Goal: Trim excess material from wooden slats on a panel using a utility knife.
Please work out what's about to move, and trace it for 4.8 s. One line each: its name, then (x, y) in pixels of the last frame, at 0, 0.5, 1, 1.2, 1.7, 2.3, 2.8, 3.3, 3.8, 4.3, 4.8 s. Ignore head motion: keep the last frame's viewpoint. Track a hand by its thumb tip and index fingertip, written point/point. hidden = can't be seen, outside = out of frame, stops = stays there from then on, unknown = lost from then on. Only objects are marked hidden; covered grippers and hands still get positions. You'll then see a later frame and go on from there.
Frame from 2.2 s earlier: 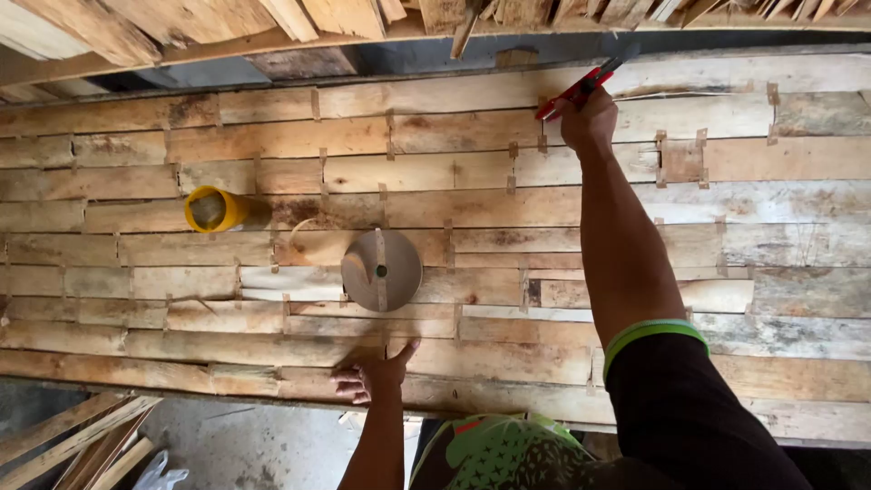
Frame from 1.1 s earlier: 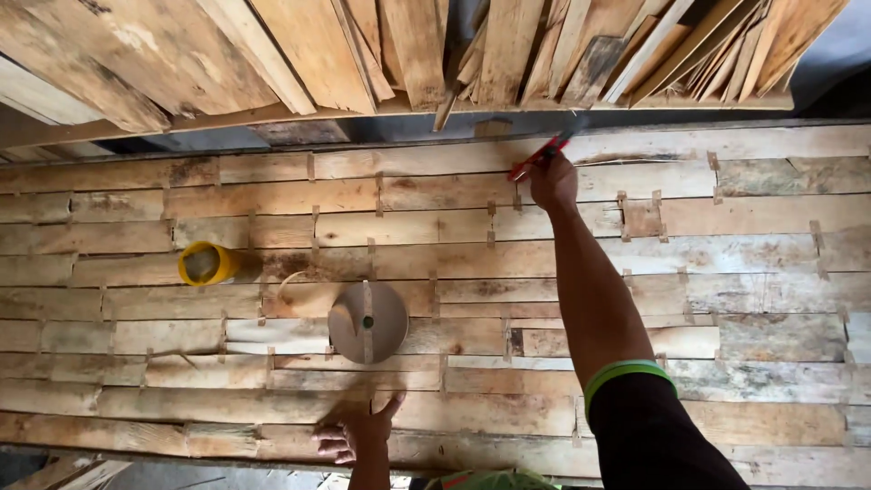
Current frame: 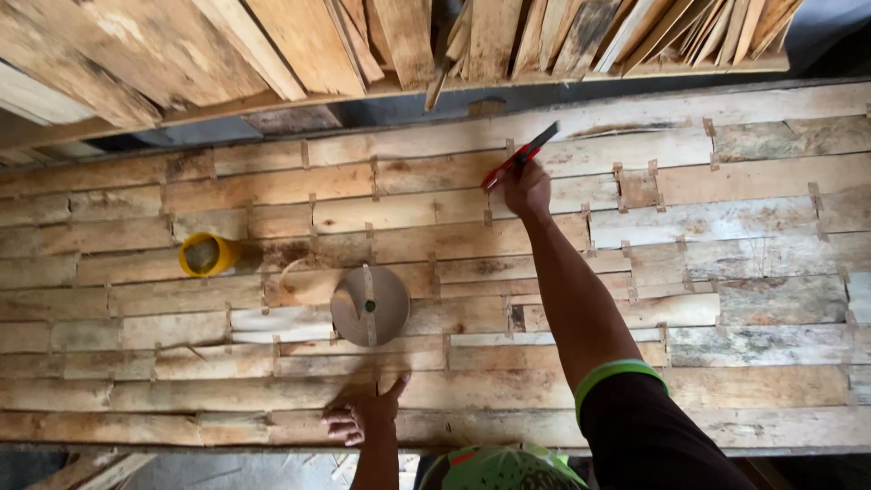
red utility knife: (521, 155) (527, 165) (532, 184) (508, 187) (510, 185) (487, 205) (525, 267) (521, 265) (521, 264) (518, 283) (527, 301)
left hand: (406, 378)/(332, 408) (408, 378)/(342, 412) (401, 366)/(323, 407) (399, 368)/(324, 404) (399, 363)/(324, 398) (400, 364)/(327, 398) (390, 365)/(318, 401) (366, 384)/(347, 386) (334, 426)/(321, 387) (344, 434)/(338, 393) (347, 433)/(338, 393)
right hand: (502, 167)/(511, 168) (506, 175)/(517, 177) (509, 193)/(510, 194) (486, 198)/(496, 198) (492, 197)/(494, 202) (474, 223)/(481, 217) (502, 273)/(511, 269) (497, 268)/(497, 264) (497, 273)/(507, 270) (497, 294)/(508, 290) (501, 307)/(515, 304)

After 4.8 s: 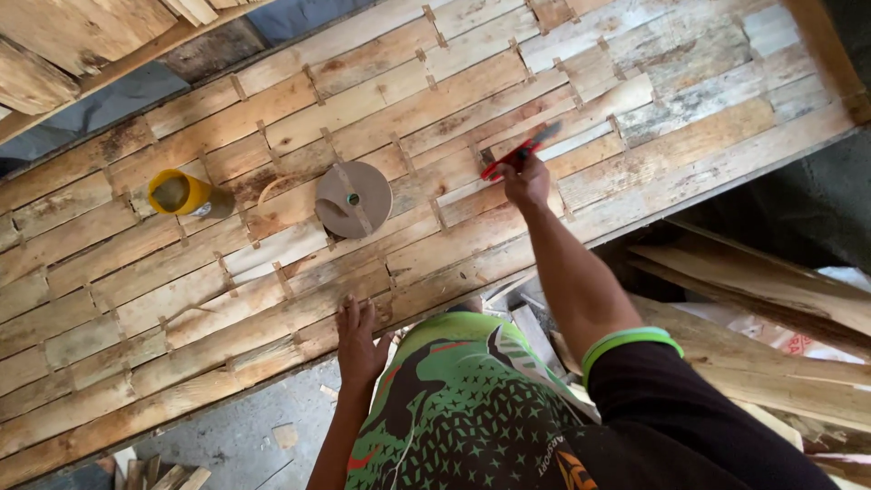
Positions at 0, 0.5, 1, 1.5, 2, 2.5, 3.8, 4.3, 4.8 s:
red utility knife: (521, 151) (526, 149) (598, 153) (593, 144) (606, 158) (627, 190) (549, 202) (569, 188) (474, 206)
left hand: (392, 333)/(370, 300) (395, 329)/(370, 297) (418, 314)/(395, 293) (473, 306)/(463, 259) (473, 301)/(463, 261) (470, 300)/(462, 259) (442, 306)/(440, 273) (436, 311)/(439, 271) (431, 311)/(434, 268)
right hand: (498, 165)/(510, 160) (506, 163)/(512, 160) (573, 168)/(583, 162) (572, 156)/(576, 153) (586, 172)/(594, 168) (604, 199)/(610, 194) (532, 219)/(539, 216) (545, 195)/(551, 192) (462, 224)/(468, 220)

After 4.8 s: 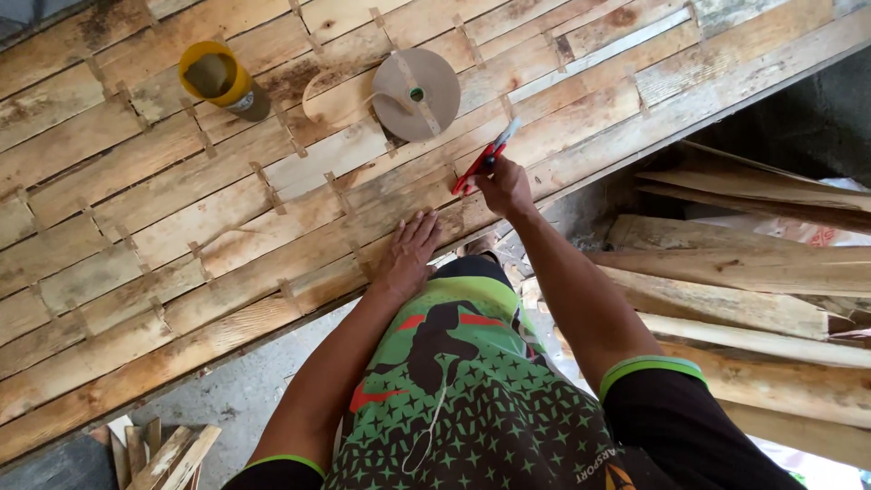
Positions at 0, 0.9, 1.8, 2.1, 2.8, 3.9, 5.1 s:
red utility knife: (487, 155) (496, 135) (533, 68) (522, 66) (578, 71) (500, 14) (509, 15)
roll of brown paper tape: (415, 94) (415, 94) (415, 94) (421, 38) (455, 48) (511, 128) (511, 128)
left hand: (434, 270)/(439, 224) (442, 274)/(437, 227) (418, 152)/(412, 126) (403, 120)/(405, 103) (449, 125)/(452, 113) (429, 139)/(431, 133) (376, 210)/(302, 189)
right hand: (473, 176)/(478, 171) (468, 152)/(474, 150) (516, 83)/(522, 80) (511, 86)/(517, 83) (550, 88)/(553, 86) (484, 39)/(492, 33) (484, 40)/(494, 33)

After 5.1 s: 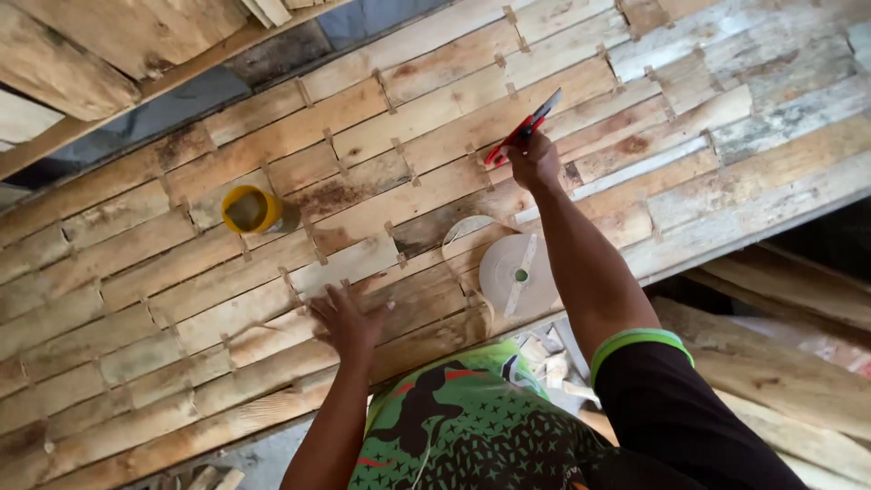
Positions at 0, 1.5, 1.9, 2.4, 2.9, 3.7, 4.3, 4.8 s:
red utility knife: (524, 129) (506, 113) (516, 104) (501, 115) (440, 130) (443, 139) (457, 137) (440, 127)
left hand: (392, 306)/(326, 285) (407, 302)/(340, 274) stops
right hand: (500, 151)/(510, 144) (494, 123)/(500, 121) (493, 129)/(499, 123) (487, 137)/(494, 129) (428, 151)/(436, 141) (433, 162)/(440, 150) (441, 166)/(445, 157) (424, 151)/(432, 144)

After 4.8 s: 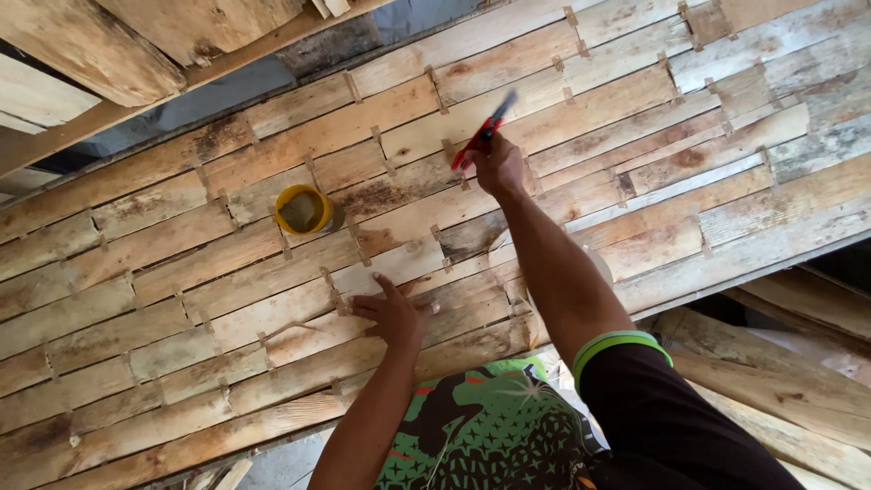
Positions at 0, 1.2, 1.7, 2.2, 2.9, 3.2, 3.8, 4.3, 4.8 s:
red utility knife: (485, 132) (484, 101) (479, 103) (483, 105) (485, 118) (484, 108) (489, 62) (484, 52) (490, 43)
right hand: (466, 155)/(474, 148) (461, 124)/(470, 118) (461, 124)/(468, 117) (462, 128)/(471, 120) (469, 133)/(476, 131) (468, 126)/(476, 120) (469, 85)/(478, 76) (470, 65)/(479, 61) (466, 62)/(479, 55)

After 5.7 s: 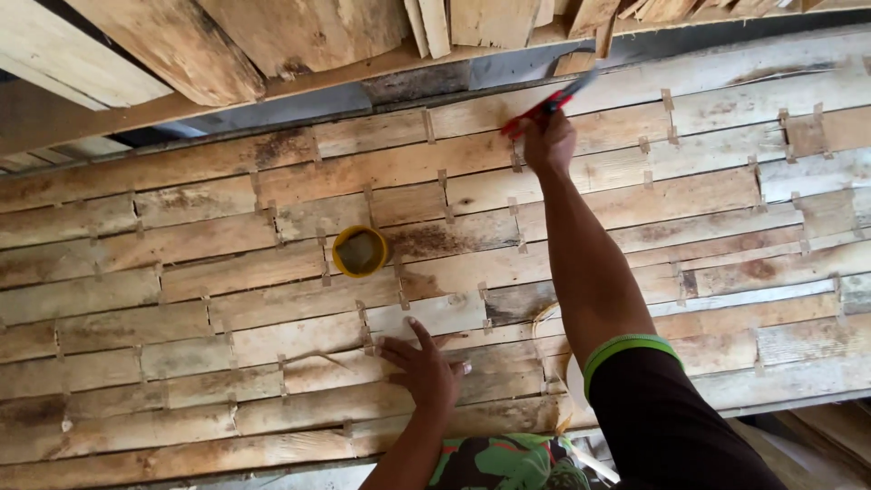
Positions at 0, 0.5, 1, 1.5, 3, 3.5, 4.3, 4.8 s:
red utility knife: (550, 103) (474, 135) (473, 159) (471, 207) (376, 222) (463, 208) (724, 169) (729, 169)
yellow cup with sponge: (359, 252) (359, 252) (359, 252) (359, 252) (338, 255) (409, 237) (639, 177) (643, 176)
left hand: (467, 365)/(409, 318) (469, 364)/(410, 320) (468, 367)/(406, 324) (464, 373)/(401, 328) (402, 400)/(377, 353) (407, 399)/(382, 354) (418, 398)/(390, 357) (420, 401)/(393, 358)
right hand: (531, 114)/(539, 114) (459, 156)/(464, 154) (457, 182)/(458, 179) (456, 222)/(469, 214) (324, 280)/(350, 238) (392, 251)/(427, 226) (614, 183)/(672, 172) (621, 180)/(677, 167)

